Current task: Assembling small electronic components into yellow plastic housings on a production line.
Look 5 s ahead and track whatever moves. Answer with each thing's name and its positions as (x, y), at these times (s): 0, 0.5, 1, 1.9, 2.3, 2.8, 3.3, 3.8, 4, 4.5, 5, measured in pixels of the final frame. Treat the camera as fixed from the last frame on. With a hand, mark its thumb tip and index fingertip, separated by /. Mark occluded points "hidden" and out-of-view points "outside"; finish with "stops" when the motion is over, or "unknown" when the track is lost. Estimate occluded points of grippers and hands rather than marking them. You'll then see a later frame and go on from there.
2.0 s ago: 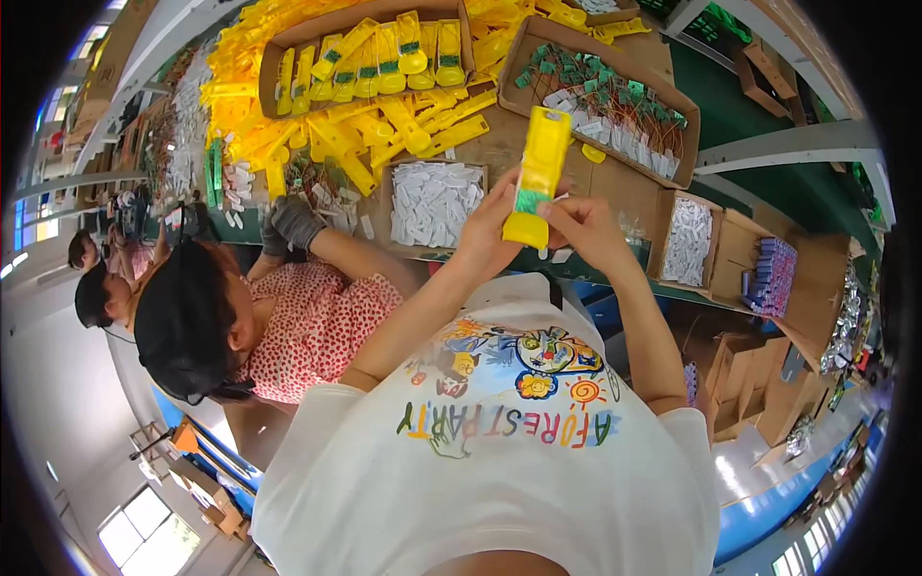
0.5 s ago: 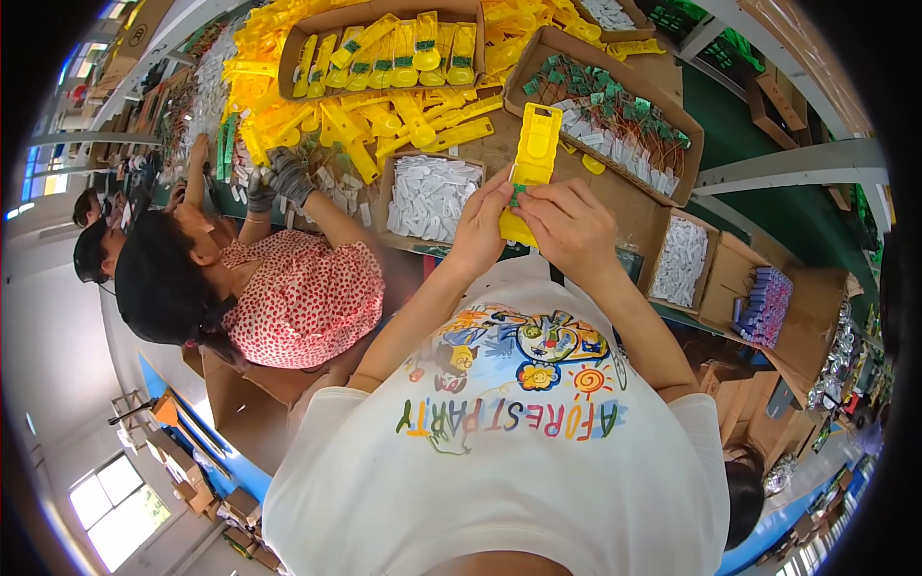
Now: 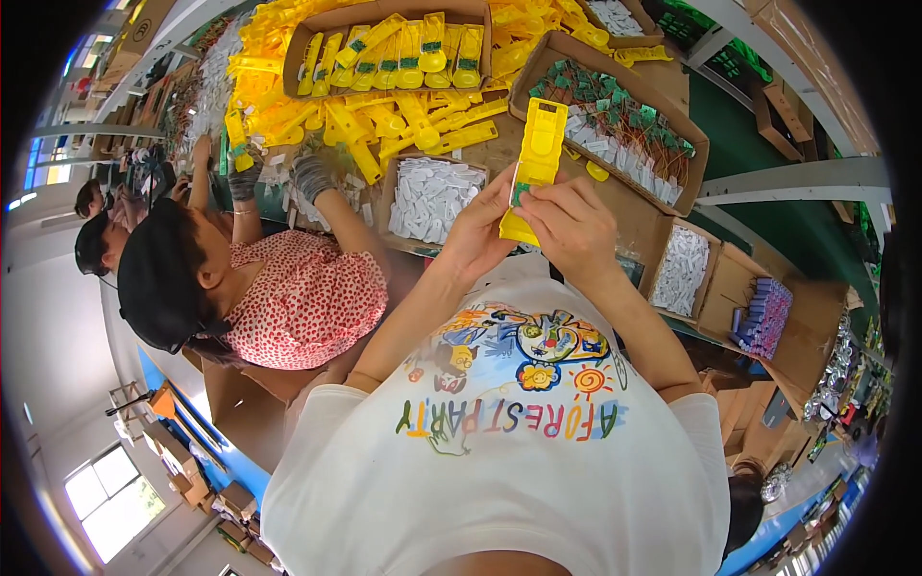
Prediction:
yellow plastic housing: (534, 167) (530, 168) (497, 167) (546, 200) (539, 181) (501, 149) (497, 138) (511, 141) (509, 135) (510, 136) (499, 144)
green circuit board with wired white part: (521, 194) (519, 195) (498, 193) (540, 234) (537, 212) (502, 176) (499, 160) (511, 176) (509, 175) (504, 172) (499, 170)
left hand: (506, 181)/(536, 163) (505, 185)/(527, 166) (468, 180)/(503, 157) (516, 222)/(541, 194) (516, 203)/(530, 172) (479, 164)/(505, 139) (473, 152)/(503, 132) (523, 196)/(518, 147) (514, 188)/(500, 126) (507, 187)/(488, 123) (476, 147)/(517, 152)
right hand: (525, 213)/(527, 201) (531, 222)/(524, 206) (555, 189)/(530, 179) (543, 238)/(550, 208) (546, 215)/(546, 182) (568, 221)/(557, 204) (620, 151)/(598, 124) (574, 99)/(569, 131) (589, 98)/(585, 128) (565, 117)/(560, 140) (563, 126)/(566, 132)

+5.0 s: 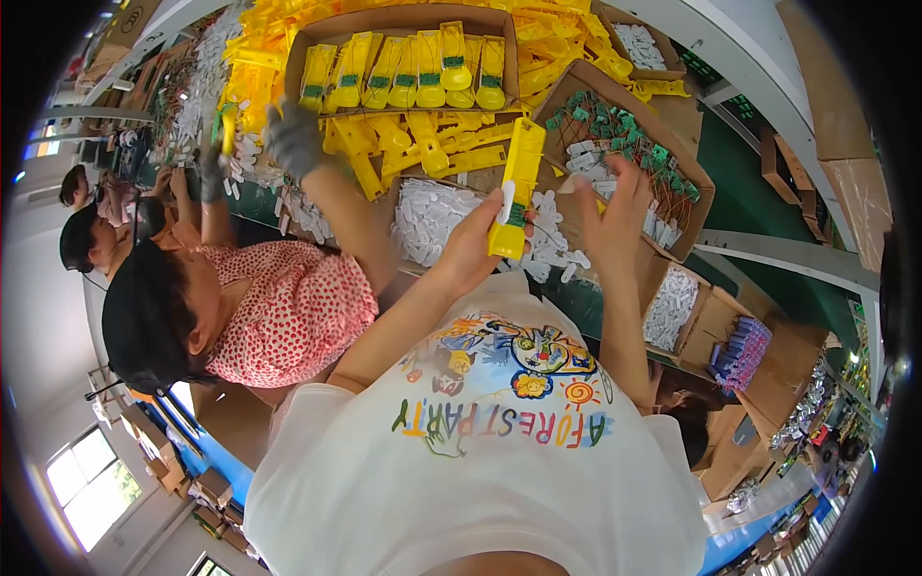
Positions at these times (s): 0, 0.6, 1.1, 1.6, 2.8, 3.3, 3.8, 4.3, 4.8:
yellow plastic housing: (517, 187) (520, 167) (490, 177) (459, 194) hidden hidden hidden hidden hidden
green circuit board with wired white part: (514, 215) (502, 207) (493, 202) hidden hidden hidden hidden hidden hidden
yellow plastic housing: hidden hidden hidden hidden (435, 219) (460, 221) (552, 158) (545, 190) (516, 212)
green circuit board with wired white part: hidden hidden hidden hidden hidden hidden (609, 204) (551, 222) (586, 254)
left hand: (494, 189)/(533, 197) (504, 199)/(507, 201) (473, 178)/(506, 182) (450, 190)/(479, 190) (420, 216)/(452, 217) (447, 218)/(479, 223) (571, 207)/(558, 183) (542, 227)/(536, 197) (528, 235)/(521, 221)
right hand: (585, 179)/(586, 182) (534, 222)/(533, 220) (491, 214)/(499, 184) (499, 240)/(497, 211) (591, 228)/(589, 225) (610, 160)/(603, 142) (610, 211)/(616, 188) (551, 225)/(532, 225) (578, 258)/(589, 259)

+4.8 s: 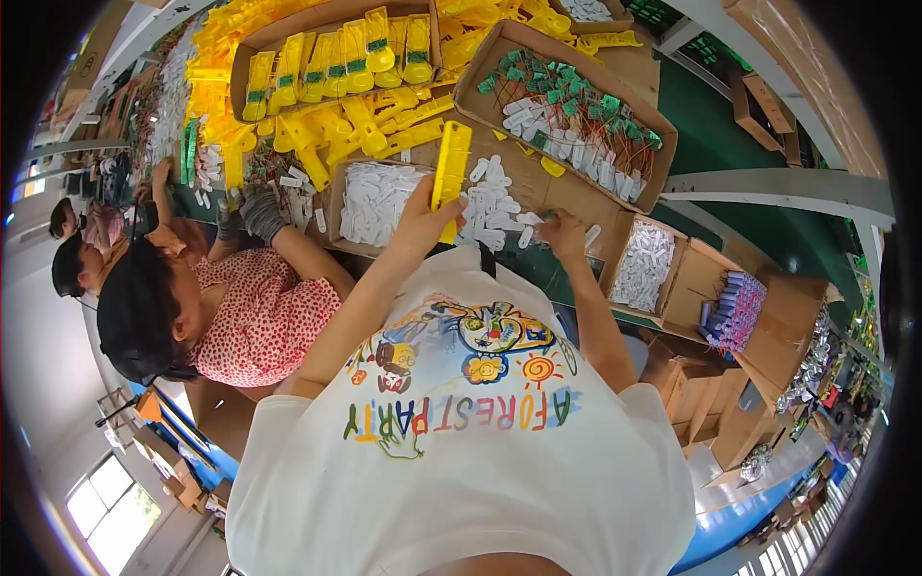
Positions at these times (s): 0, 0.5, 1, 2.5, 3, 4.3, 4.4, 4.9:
yellow plastic housing: (449, 179) (467, 176) (464, 175) (439, 173) (452, 178) (422, 164) (433, 154) (448, 160)
green circuit board with wired white part: (549, 219) (529, 201) (510, 190) (503, 202) (486, 203) (449, 186) (445, 185) (440, 205)
white oval plastic cover: hidden (499, 213) hidden (470, 192) (458, 193) (402, 177) (403, 178) (410, 183)
left hand: (464, 200)/(458, 187) (495, 212)/(491, 190) (455, 177)/(483, 178) (457, 187)/(459, 173) (439, 180)/(469, 205) (399, 170)/(439, 162) (406, 171)/(445, 158) (411, 176)/(436, 149)
right hand: (540, 223)/(553, 223) (507, 208)/(510, 210) (483, 188)/(487, 193) (475, 204)/(478, 211) (458, 206)/(461, 211) (456, 195)/(470, 205) (455, 195)/(470, 202) (449, 212)/(468, 225)

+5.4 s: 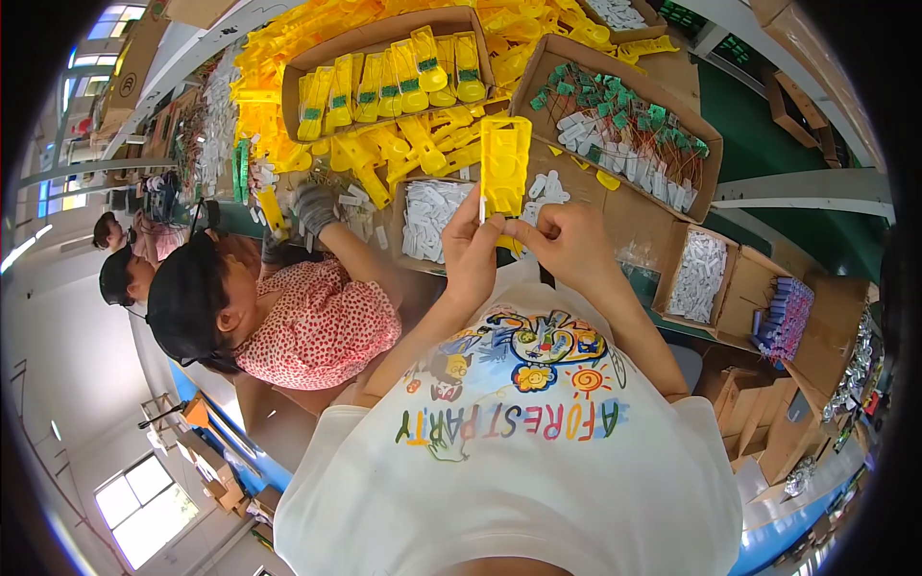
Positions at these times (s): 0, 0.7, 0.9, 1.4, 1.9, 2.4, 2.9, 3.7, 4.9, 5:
yellow plastic housing: (503, 180) (526, 183) (534, 181) (547, 194) (475, 174) (474, 169) (496, 176) (478, 148) (366, 69) (366, 69)
green circuit board with wired white part: (503, 223) (518, 214) (520, 213) (523, 227) (476, 198) (473, 197) (496, 212) hidden (365, 77) (365, 77)
white oval plastic cover: (483, 206) (505, 202) (511, 201) (518, 218) (461, 189) (463, 186) (485, 206) (468, 184) hidden hidden
left hand: (496, 214)/(500, 177) (514, 207)/(528, 185) (520, 221)/(526, 177) (527, 241)/(534, 189) (476, 196)/(493, 168) (450, 182)/(491, 167) (509, 212)/(518, 190) (489, 192)/(480, 178) (447, 191)/(454, 190) (452, 196)/(461, 196)
right hand: (522, 228)/(541, 239) (519, 215)/(518, 227) (530, 210)/(522, 217) (527, 226)/(521, 220) (540, 221)/(527, 210) (621, 206)/(595, 168) (567, 133)/(559, 145) (515, 89)/(496, 125) (529, 189)/(535, 183) (519, 194)/(523, 185)

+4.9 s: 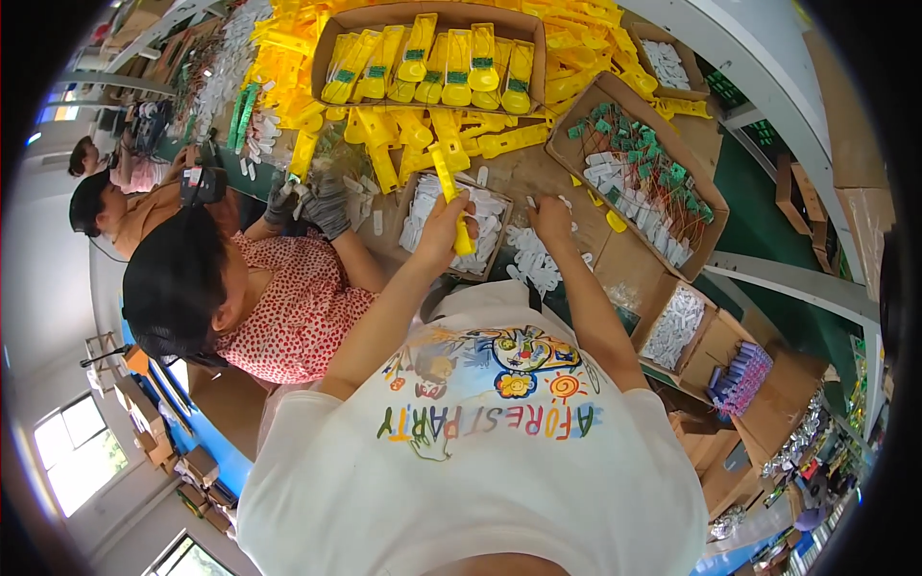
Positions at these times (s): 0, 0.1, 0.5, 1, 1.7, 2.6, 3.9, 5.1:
yellow plastic housing: (451, 199) (457, 208) (485, 205) (508, 216) (485, 209) (564, 186) (500, 168) (545, 183)
green circuit board with wired white part: hidden hidden hidden hidden (597, 127) (573, 204) (549, 216) (531, 223)
white oval plastic cover: (532, 202) (529, 199) (516, 223) (513, 232) hidden (535, 231) (490, 202) hidden
left hand: (463, 195)/(469, 195) (467, 202)/(474, 203) (516, 225)/(509, 206) (497, 206)/(525, 220) (471, 193)/(501, 197) (556, 223)/(553, 171) (538, 210)/(517, 175) (512, 193)/(532, 177)
right hand: (532, 208)/(539, 203) (525, 212)/(531, 205) (541, 218)/(543, 212) (514, 229)/(514, 240) (592, 135)/(596, 130) (564, 223)/(550, 191) (564, 212)/(559, 220) (542, 227)/(551, 238)

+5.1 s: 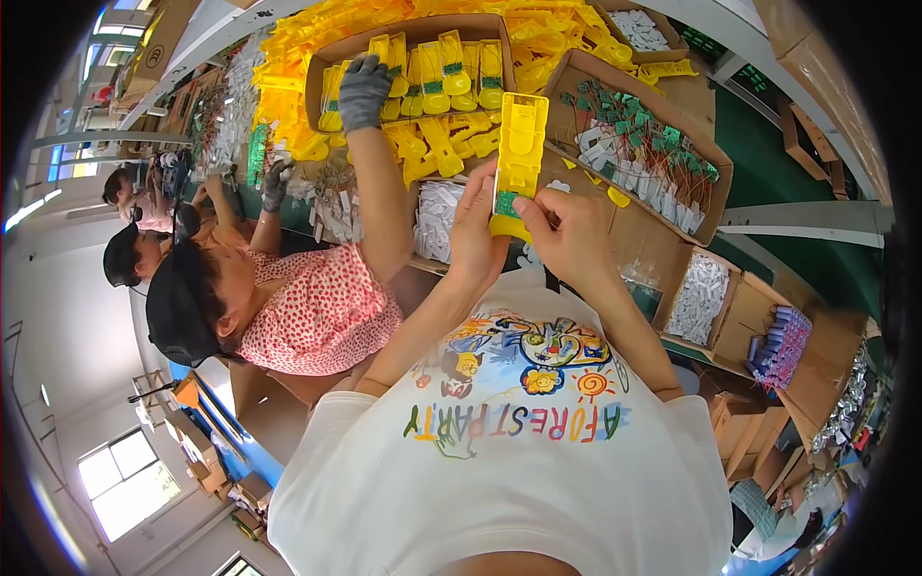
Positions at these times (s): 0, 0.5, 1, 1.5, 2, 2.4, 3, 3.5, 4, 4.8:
yellow plastic housing: (517, 164) (515, 168) (512, 165) (542, 173) (537, 181) (531, 177) (498, 168) (502, 166) (503, 163) (476, 86)
green circuit board with wired white part: (510, 204) (506, 206) (512, 204) (529, 214) (522, 218) (525, 206) (493, 199) (499, 205) (498, 208) (478, 115)
white oval plastic cover: hidden hidden (487, 190) (507, 197) (501, 210) (509, 199) (483, 177) (486, 197) (488, 200) hidden
left hand: (487, 179)/(506, 161) (486, 183)/(501, 169) (503, 200)/(503, 170) (522, 207)/(532, 178) (516, 215)/(527, 188) (504, 183)/(544, 179) (478, 181)/(506, 179) (522, 201)/(516, 190) (519, 211)/(517, 201) (496, 115)/(484, 104)
right hand: (520, 206)/(534, 216) (511, 208)/(532, 221) (524, 215)/(538, 226) (527, 223)/(521, 207) (521, 231)/(518, 218) (535, 212)/(529, 212) (625, 154)/(590, 138) (570, 100)/(557, 114) (543, 129)/(542, 158) (579, 92)/(578, 103)

